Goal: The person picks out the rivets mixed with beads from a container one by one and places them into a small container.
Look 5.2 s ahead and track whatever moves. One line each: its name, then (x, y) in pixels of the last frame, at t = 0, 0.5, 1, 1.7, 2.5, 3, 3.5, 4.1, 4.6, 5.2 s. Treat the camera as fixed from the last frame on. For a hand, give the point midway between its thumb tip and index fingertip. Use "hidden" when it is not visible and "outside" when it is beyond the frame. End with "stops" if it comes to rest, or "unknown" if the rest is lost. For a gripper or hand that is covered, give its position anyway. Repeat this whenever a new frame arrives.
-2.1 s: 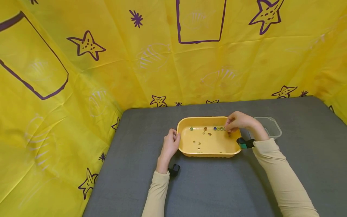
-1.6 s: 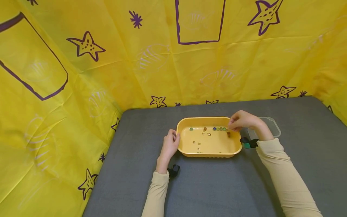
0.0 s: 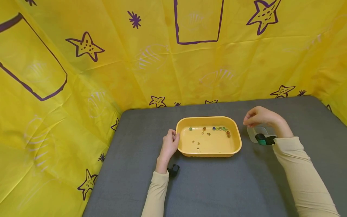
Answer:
small metal rivet: (243, 124) (247, 124) (251, 123) (254, 124) (257, 125) (258, 125) (258, 125) (256, 128) stops
right hand: (244, 125) (247, 124) (251, 124) (255, 125) (258, 125) (258, 125) (259, 125) (257, 124) (252, 124) (242, 123)

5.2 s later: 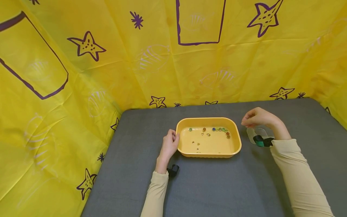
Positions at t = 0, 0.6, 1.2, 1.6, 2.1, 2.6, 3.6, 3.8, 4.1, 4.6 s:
right hand: (242, 124) (234, 125) (227, 125) (224, 126) (220, 128) (216, 130) (211, 133) (210, 134) stops

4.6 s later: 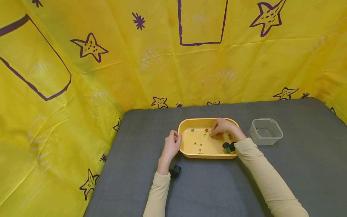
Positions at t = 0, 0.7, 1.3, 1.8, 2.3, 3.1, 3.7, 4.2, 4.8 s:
small metal rivet: (211, 136) (211, 136) (209, 138) (209, 138) (210, 138) (210, 137) (212, 135) (214, 132) (218, 131)
right hand: (211, 136) (211, 137) (210, 138) (209, 138) (211, 137) (211, 136) (212, 135) (215, 132) (218, 131)

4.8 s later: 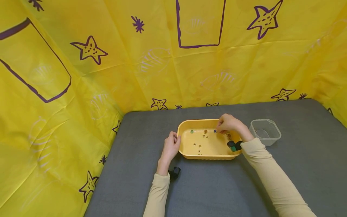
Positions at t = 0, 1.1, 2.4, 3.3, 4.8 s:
small metal rivet: (217, 131) (227, 129) (241, 126) (249, 126) (260, 127)
right hand: (217, 132) (228, 129) (241, 126) (249, 126) (260, 127)

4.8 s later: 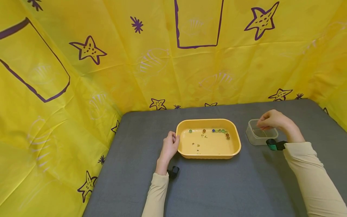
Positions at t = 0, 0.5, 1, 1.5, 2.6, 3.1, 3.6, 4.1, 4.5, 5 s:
right hand: (258, 127) (259, 126) (261, 126) (261, 126) (258, 125) (250, 124) (243, 124) (233, 123) (227, 124) (220, 126)

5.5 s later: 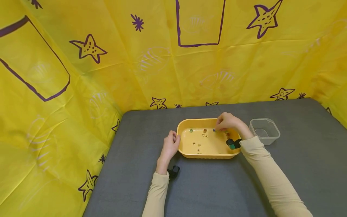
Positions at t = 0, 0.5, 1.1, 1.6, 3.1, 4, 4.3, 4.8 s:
right hand: (215, 130) (211, 132) (208, 135) stops

